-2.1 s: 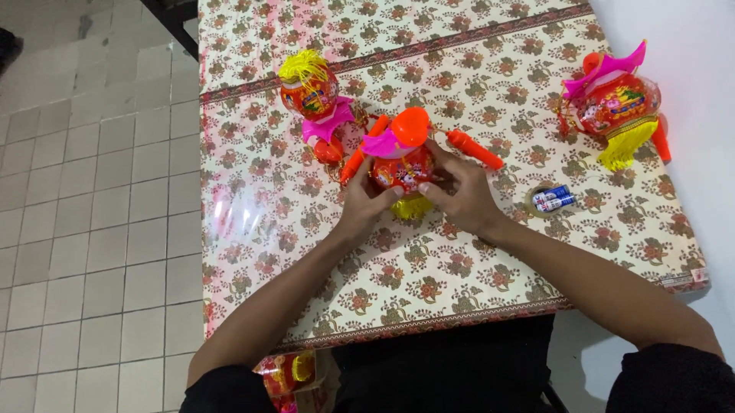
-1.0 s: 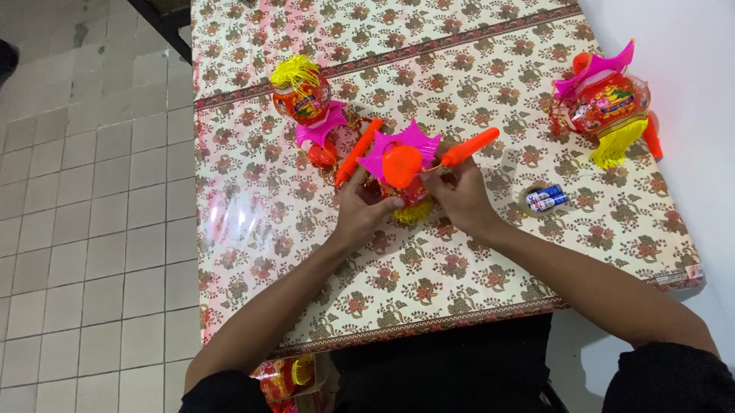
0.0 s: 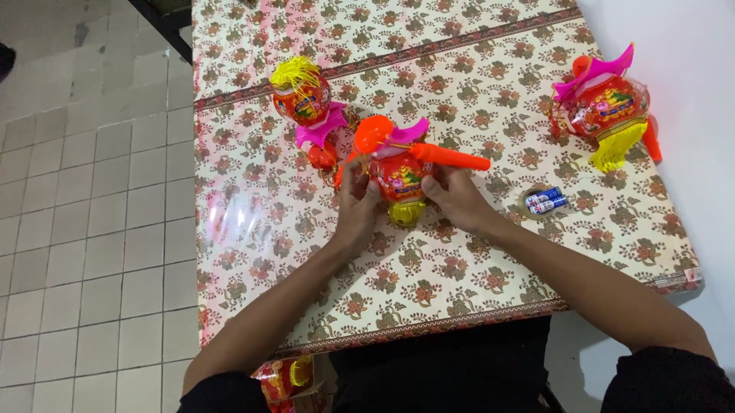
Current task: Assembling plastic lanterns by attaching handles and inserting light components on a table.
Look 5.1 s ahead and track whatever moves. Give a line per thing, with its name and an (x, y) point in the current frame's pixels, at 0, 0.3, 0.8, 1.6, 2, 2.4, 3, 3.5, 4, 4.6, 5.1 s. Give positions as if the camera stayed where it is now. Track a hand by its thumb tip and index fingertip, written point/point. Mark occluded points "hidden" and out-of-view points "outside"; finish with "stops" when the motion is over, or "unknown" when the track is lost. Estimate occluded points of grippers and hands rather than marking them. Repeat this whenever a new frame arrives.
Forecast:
left hand: (373, 179)/(373, 155) (355, 175)/(378, 154) (377, 184)/(377, 159) (405, 209)/(384, 162) (405, 201)/(375, 157) (394, 198)/(376, 156) (398, 204)/(396, 188) (393, 203)/(386, 181) (393, 201)/(382, 172) (392, 204)/(381, 171) (388, 193)/(378, 165)
right hand: (419, 183)/(411, 162) (405, 202)/(419, 146) (419, 180)/(416, 139) (433, 173)/(430, 195) (416, 193)/(406, 178) (428, 174)/(427, 145) (448, 161)/(432, 169) (443, 157)/(436, 146) (440, 162)/(441, 159) (453, 146)/(456, 140) (448, 161)/(452, 147)

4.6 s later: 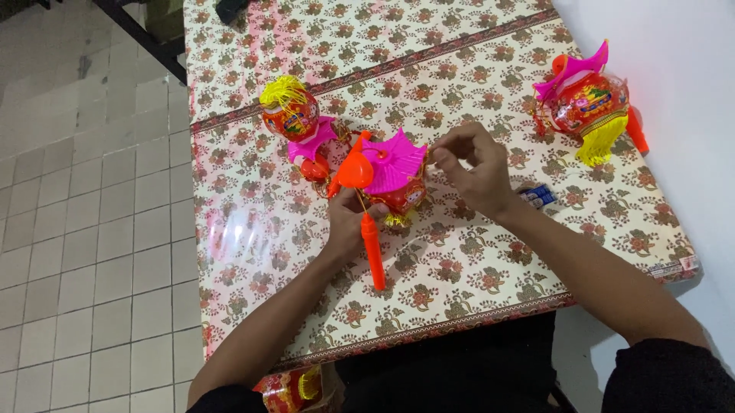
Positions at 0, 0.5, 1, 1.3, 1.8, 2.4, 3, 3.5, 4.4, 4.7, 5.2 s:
red plastic lantern with pink roof: (396, 179) (387, 176) (389, 178) (390, 179) (380, 173) (388, 178) (381, 177) (373, 175) (400, 167) (397, 173) (413, 148)
left hand: (386, 211)/(374, 180) (380, 201)/(370, 175) (392, 210)/(379, 180) (391, 211)/(377, 177) (377, 200)/(362, 172) (374, 198)/(371, 183) (360, 190)/(365, 180) (349, 187)/(348, 194) (363, 197)/(356, 180) (336, 186)/(343, 177) (349, 197)/(369, 184)
right hand: (437, 151)/(439, 146) (434, 166)/(436, 153) (418, 196)/(415, 173) (416, 199)/(416, 183) (418, 188)/(412, 183) (427, 179)/(434, 170) (417, 180)/(426, 183) (408, 201)/(419, 202) (411, 206)/(413, 161) (409, 211)/(411, 160) (416, 187)/(430, 141)

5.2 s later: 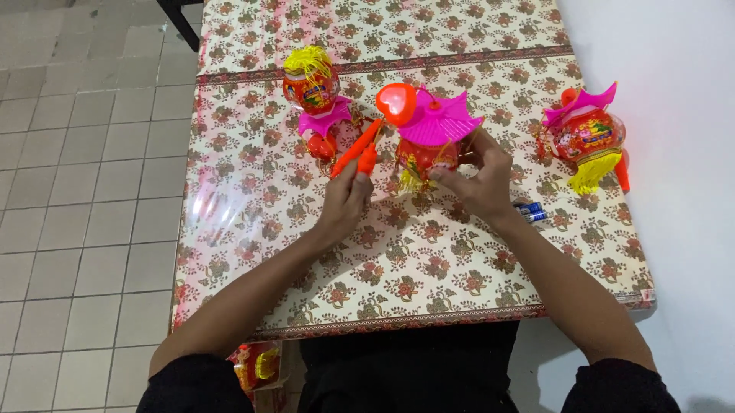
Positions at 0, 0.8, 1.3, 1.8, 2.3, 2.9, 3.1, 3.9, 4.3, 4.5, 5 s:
red plastic lantern with pink roof: (432, 140) (426, 150) (426, 150) (439, 134) (429, 150) (410, 141) (412, 140) (408, 141) (409, 137) (409, 137) (407, 146)
left hand: (361, 176)/(380, 168) (351, 156)/(368, 186) (356, 163)/(370, 160) (359, 164)/(371, 158) (386, 192)/(381, 173) (392, 193)/(381, 174) (393, 195)/(384, 177) (376, 172)/(388, 183) (365, 171)/(371, 180) (367, 176)/(372, 188) (372, 185)/(356, 175)
right hand: (429, 177)/(449, 137) (427, 173)/(457, 141) (427, 171)/(456, 145) (431, 154)/(458, 113) (431, 155)/(444, 117) (399, 203)/(402, 184) (401, 198)/(401, 189) (409, 191)/(412, 183) (410, 195)/(416, 186) (408, 204)/(413, 192) (403, 227)/(406, 213)

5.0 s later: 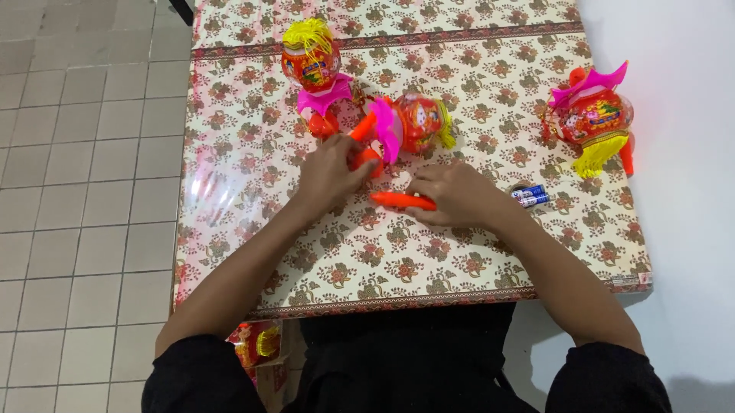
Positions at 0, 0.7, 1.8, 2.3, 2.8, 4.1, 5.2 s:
red plastic lantern with pink roof: (411, 125) (423, 129) (391, 124) (379, 127) (384, 128) (385, 126) (564, 122)
left hand: (375, 166)/(359, 155) (388, 172)/(384, 168) (396, 176)/(399, 176) (401, 176)/(414, 173) (384, 175)/(404, 168) (338, 132)/(333, 174) (516, 128)/(497, 81)
right hand: (406, 208)/(410, 194) (401, 195)/(413, 189) (412, 163)/(413, 191) (395, 183)/(400, 167) (391, 190)/(402, 169) (373, 168)/(392, 93) (567, 100)/(583, 112)

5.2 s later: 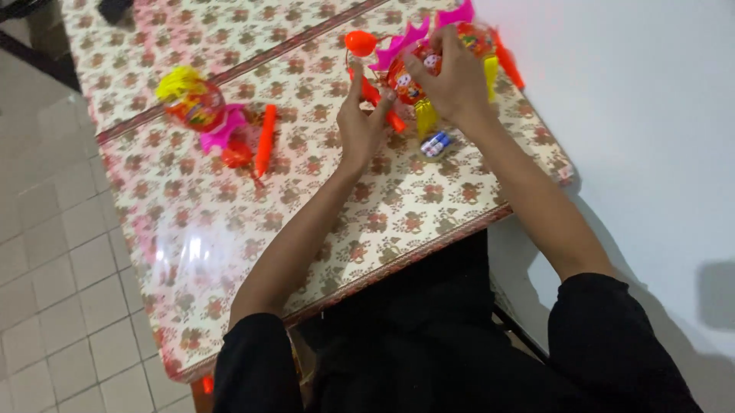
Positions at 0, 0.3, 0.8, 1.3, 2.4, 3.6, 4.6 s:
red plastic lantern with pink roof: (413, 73) (418, 72) (435, 62) (441, 58) (434, 55) stops
red plastic lantern with pink roof: (197, 108) (197, 108) (197, 108) (197, 108) (202, 127) (210, 173) (210, 173)
red plastic lantern with pink roof: (473, 46) (473, 46) (492, 40) (496, 40) (475, 38) stops
orange plastic handle tube: (265, 140) (265, 140) (265, 140) (265, 140) (290, 185) (339, 190) (336, 178)
left hand: (388, 93)/(354, 60) (400, 96)/(383, 72) (403, 89)/(405, 63) (401, 104)/(405, 106) (236, 151)/(160, 130) (322, 198)/(312, 187) (309, 187)/(298, 174)
right hand: (404, 55)/(430, 57) (419, 66)/(433, 51) (435, 56)/(449, 40) (424, 68)/(433, 45) (283, 195)/(280, 175) (314, 190)/(312, 187) (329, 181)/(322, 168)

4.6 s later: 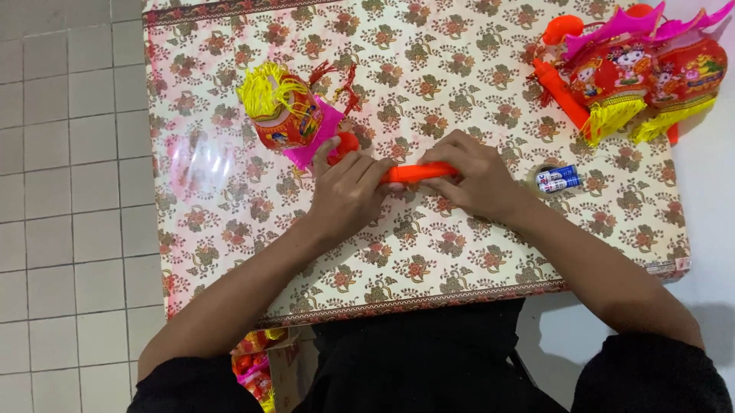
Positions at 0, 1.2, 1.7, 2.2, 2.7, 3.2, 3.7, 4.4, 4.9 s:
orange plastic handle tube: (423, 172) (421, 173) (418, 173) (428, 172) (430, 173) (407, 222) (415, 222) (425, 227) (407, 207)
blue and white battery: (556, 174) (556, 174) (556, 174) (556, 174) (556, 174) (556, 174) (556, 174) (568, 167) (449, 192)
left hand: (402, 181)/(393, 159) (401, 180)/(394, 161) (403, 183)/(387, 169) (399, 180)/(387, 178) (414, 197)/(414, 156) (413, 225)/(416, 207) (423, 227)/(433, 207) (432, 233)/(440, 215) (410, 215)/(415, 193)
right hand: (422, 179)/(422, 161) (424, 181)/(421, 161) (413, 182)/(417, 164) (427, 178)/(439, 169) (419, 188)/(430, 169) (414, 222)/(416, 206) (569, 157)/(584, 147) (568, 172)/(588, 161) (433, 208)/(427, 180)

